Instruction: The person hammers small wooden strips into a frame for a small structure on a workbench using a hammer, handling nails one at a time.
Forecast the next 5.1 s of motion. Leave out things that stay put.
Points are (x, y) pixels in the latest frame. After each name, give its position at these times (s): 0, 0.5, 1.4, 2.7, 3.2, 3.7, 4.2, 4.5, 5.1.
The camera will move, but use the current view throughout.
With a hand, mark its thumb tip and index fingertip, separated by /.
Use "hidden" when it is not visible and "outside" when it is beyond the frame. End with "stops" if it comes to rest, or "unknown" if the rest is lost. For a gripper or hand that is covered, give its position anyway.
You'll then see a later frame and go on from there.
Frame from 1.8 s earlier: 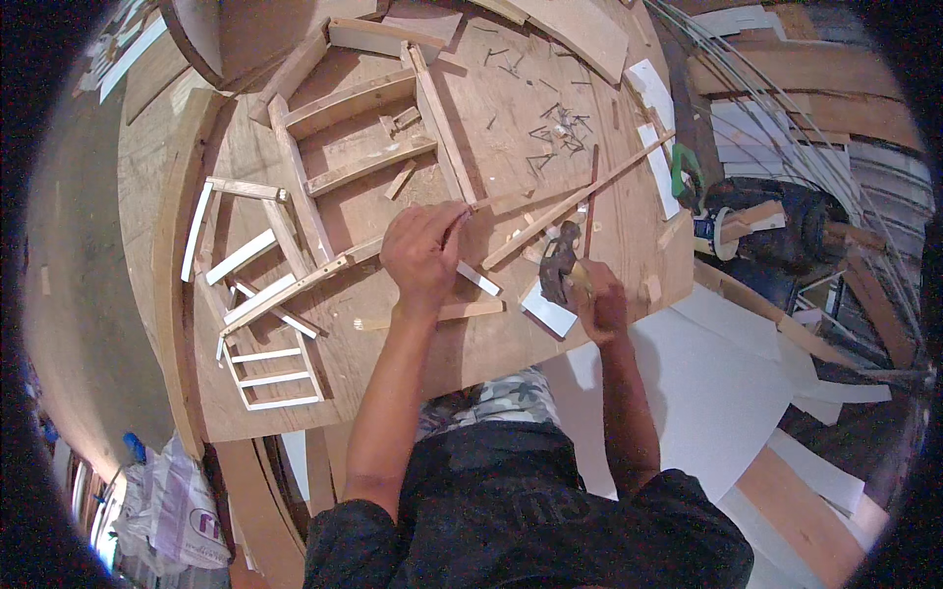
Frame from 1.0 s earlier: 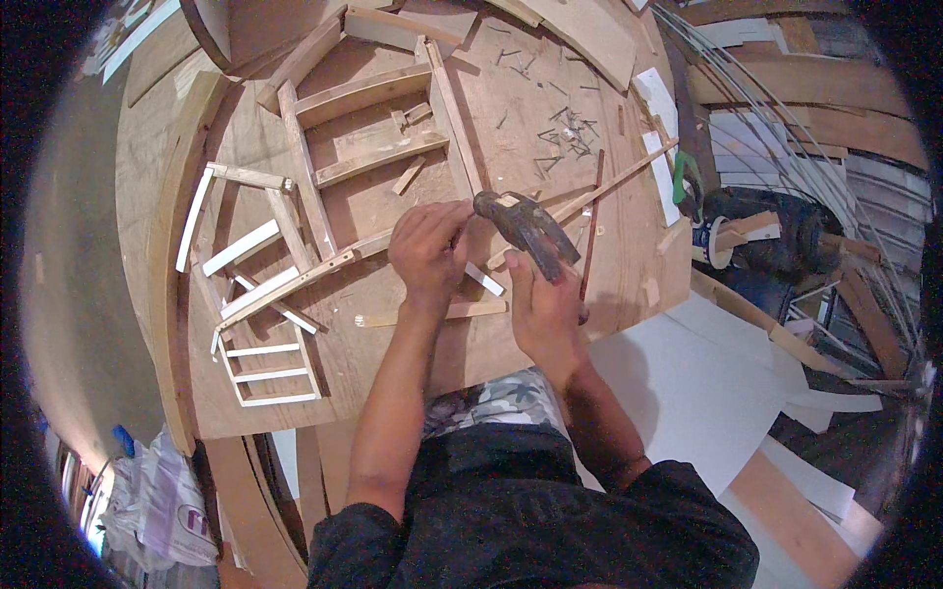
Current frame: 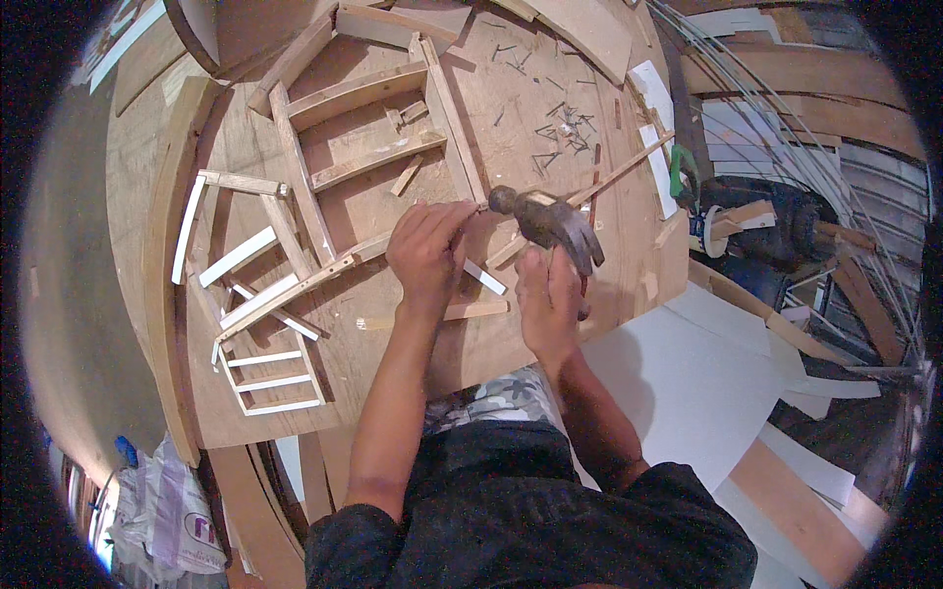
claw hammer with wooden handle: (547, 239) (520, 198) (520, 195) (530, 248) (526, 248) (519, 250) (536, 248) (537, 247) (543, 251)
right hand: (523, 258)/(522, 254) (486, 213)/(501, 201) (476, 215)/(493, 207) (509, 273)/(523, 249) (503, 268)/(512, 251) (496, 266)/(508, 253) (512, 262)/(529, 237) (511, 267)/(522, 247) (509, 267)/(514, 254)

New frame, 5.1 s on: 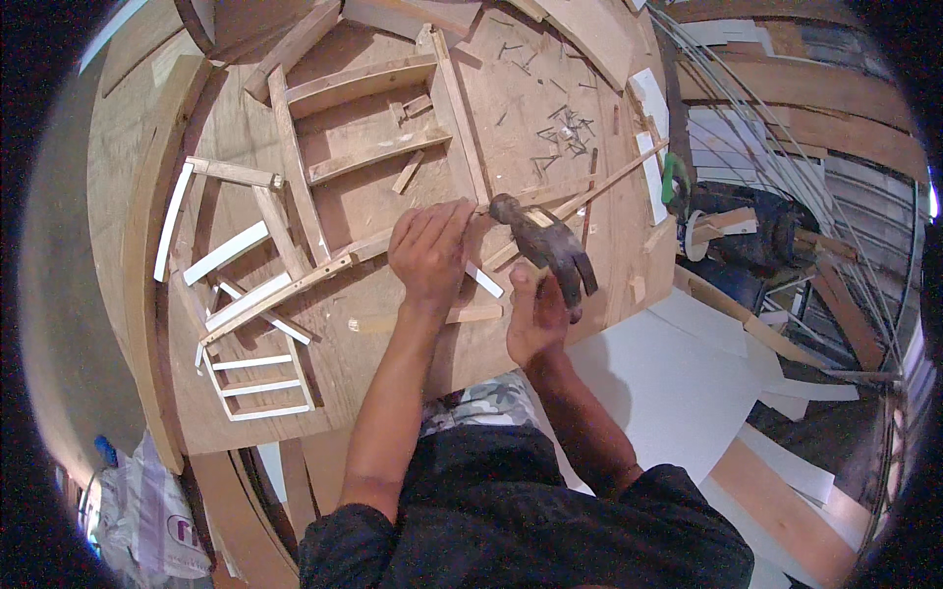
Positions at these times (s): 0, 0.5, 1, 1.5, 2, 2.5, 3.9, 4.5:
claw hammer with wooden handle: (542, 255) (538, 260) (544, 257) (520, 248) (514, 250) (554, 251) (519, 246) (522, 250)
right hand: (508, 270)/(512, 256) (504, 273)/(517, 253) (517, 275)/(521, 259) (507, 266)/(515, 254) (496, 269)/(507, 254) (534, 263)/(542, 250) (502, 264)/(507, 249) (505, 261)/(509, 253)

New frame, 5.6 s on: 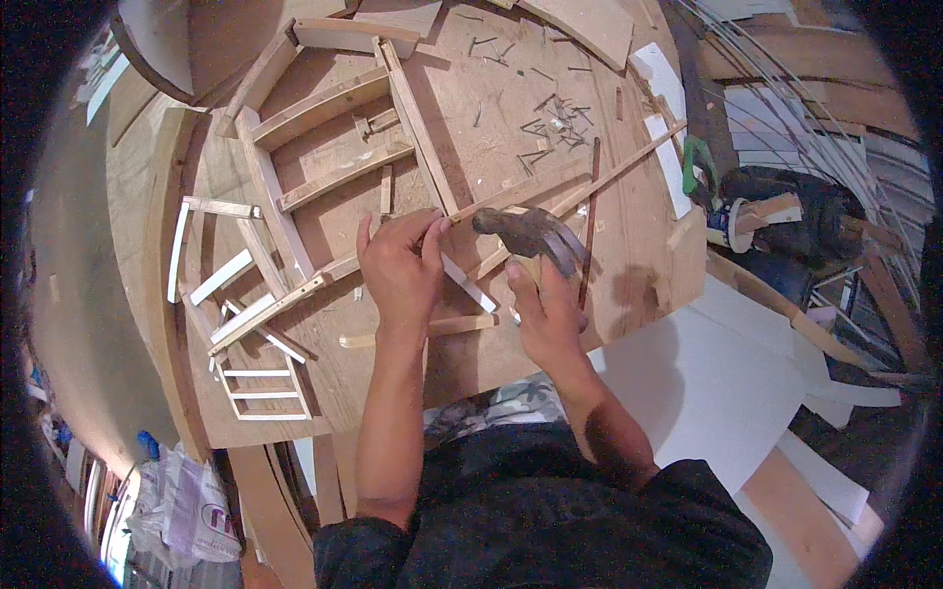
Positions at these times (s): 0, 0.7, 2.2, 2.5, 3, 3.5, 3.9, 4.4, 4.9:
claw hammer with wooden handle: (533, 253) (576, 238) (590, 226) (607, 257) (605, 276) (584, 304) (515, 272) (530, 262) (499, 289)
wooden house-shaped frame with shelves: (343, 175) (347, 173) (338, 182) (334, 185) (317, 211) (298, 237) (270, 212) (267, 202) (262, 205)
thin wooden strip: (519, 193) (548, 196) (514, 193) (522, 185) (551, 163) (565, 72) (551, 28) (549, 16) (547, 6)
left hand: (439, 222)/(437, 219) (479, 241)/(473, 214) (452, 238)/(430, 207) (443, 232)/(428, 203) (425, 262)/(406, 216) (445, 279)/(337, 191) (392, 262)/(296, 170) (405, 261)/(295, 166) (392, 269)/(293, 179)
right hand: (512, 268)/(517, 261) (582, 259)/(591, 227) (593, 237)/(601, 217) (609, 275)/(618, 251) (609, 297)/(616, 268) (565, 331)/(540, 302) (567, 246)/(472, 277) (592, 245)/(482, 266) (572, 262)/(459, 300)

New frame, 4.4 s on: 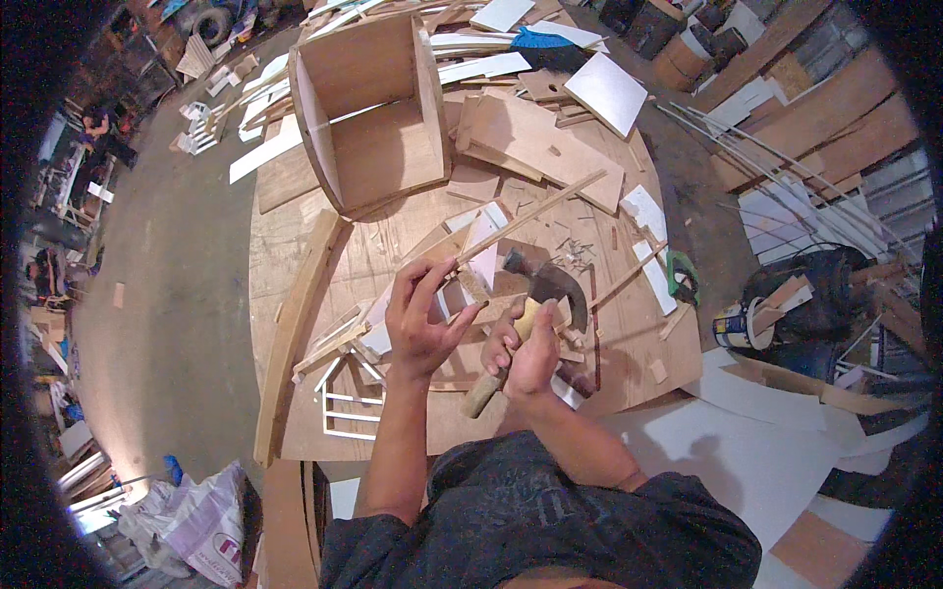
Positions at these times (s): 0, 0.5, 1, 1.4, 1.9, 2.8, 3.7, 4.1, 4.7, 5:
claw hammer with wooden handle: (530, 309) (516, 316) (543, 305) (542, 304) (540, 307) (537, 307) (510, 305) (521, 310) (522, 312) (540, 315)
wooden house-shaped frame with shelves: (421, 277) (420, 277) (419, 277) (421, 279) (422, 281) (420, 280) (423, 269) (435, 266) stops
thin wooden strip: (530, 215) (528, 213) (537, 223) (539, 225) (540, 229) (538, 222) (523, 197) (536, 201) (537, 205) (543, 206)
left hand: (481, 305)/(451, 261) (476, 307)/(452, 264) (488, 309)/(457, 268) (490, 311)/(459, 271) (491, 315)/(464, 269) (485, 309)/(460, 264) (484, 295)/(453, 256) (493, 298)/(462, 259) (501, 298)/(472, 264) (501, 302)/(471, 266)
right hand: (555, 300)/(511, 312) (543, 303)/(501, 321) (549, 294)/(535, 318) (550, 286)/(530, 317) (549, 286)/(527, 321) (544, 288)/(523, 317) (539, 289)/(499, 308) (543, 296)/(507, 306) (548, 298)/(515, 309) (554, 298)/(520, 309)

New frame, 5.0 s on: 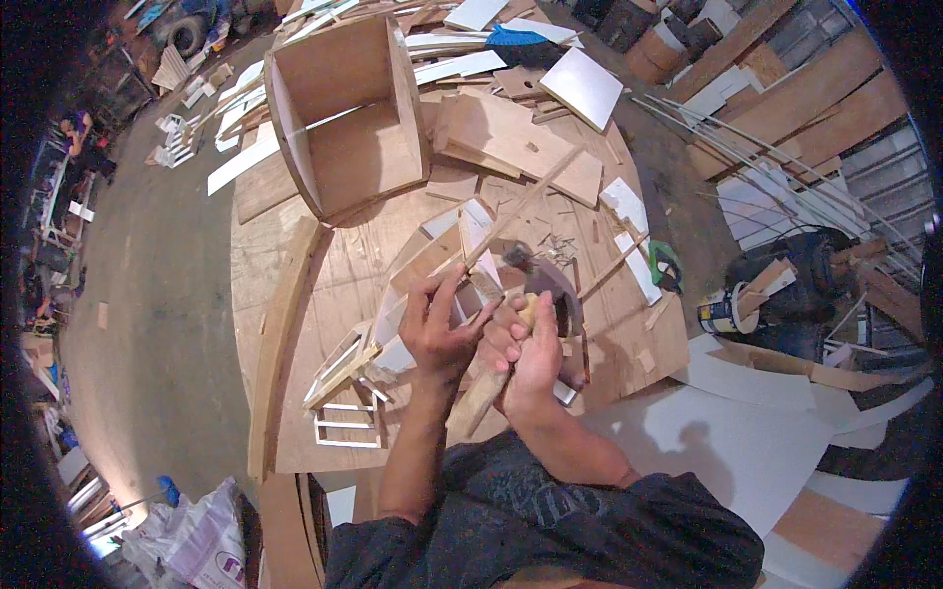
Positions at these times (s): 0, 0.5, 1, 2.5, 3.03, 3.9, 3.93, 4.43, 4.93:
left hand: (487, 302)/(455, 267) (495, 305)/(463, 273) (494, 308)/(462, 275) (485, 311)/(462, 279) (487, 309)/(465, 275) (494, 312)/(464, 279) (494, 312)/(464, 279) (493, 311)/(464, 279) (502, 314)/(475, 284)
right hand: (541, 294)/(507, 307) (548, 298)/(515, 311) (551, 294)/(517, 309) (539, 295)/(512, 312) (534, 291)/(507, 313) (546, 308)/(519, 328) stops

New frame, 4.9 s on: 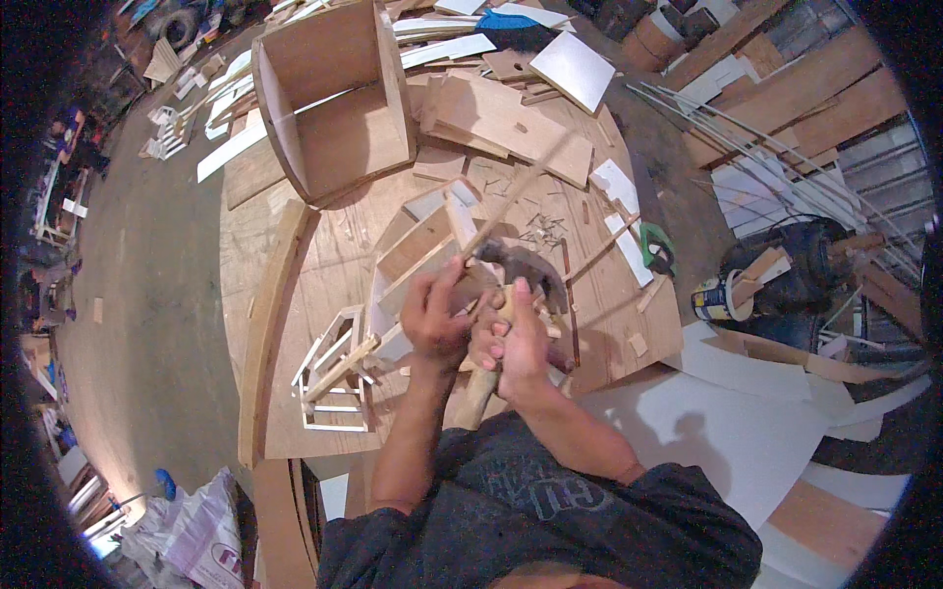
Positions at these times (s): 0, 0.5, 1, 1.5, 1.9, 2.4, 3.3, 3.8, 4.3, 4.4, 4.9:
claw hammer with wooden handle: (508, 300) (514, 300) (515, 300) (533, 302) (528, 310) (558, 304) (566, 270) (563, 279) (564, 311) (566, 314) (588, 299)
wooden house-shaped frame with shelves: (413, 258) (415, 263) (419, 267) (419, 268) (425, 274) (428, 280) (434, 286) (432, 287) (445, 296) (449, 295) (460, 303)
thin wooden strip: (519, 191) (517, 192) (518, 195) (522, 197) (529, 207) (534, 214) (564, 254) (560, 267) (564, 298) (566, 302) (590, 274)
left hand: (486, 290)/(457, 259) (487, 291)/(459, 264) (492, 292)/(464, 267) (496, 297)/(469, 272) (502, 304)/(474, 277) (503, 307)/(478, 281) (507, 315)/(488, 288) (501, 322)/(493, 297) (514, 336)/(512, 320) (514, 334)/(514, 320) (523, 339)/(521, 328)
right hand: (529, 281)/(500, 302) (536, 282)/(507, 302) (533, 281)/(505, 304) (550, 280)/(524, 304) (547, 290)/(522, 311) (564, 270)/(555, 286) (544, 256)/(544, 255) (545, 265)/(543, 267) (551, 297)/(552, 296) (554, 299)/(550, 299) (567, 290)/(564, 295)

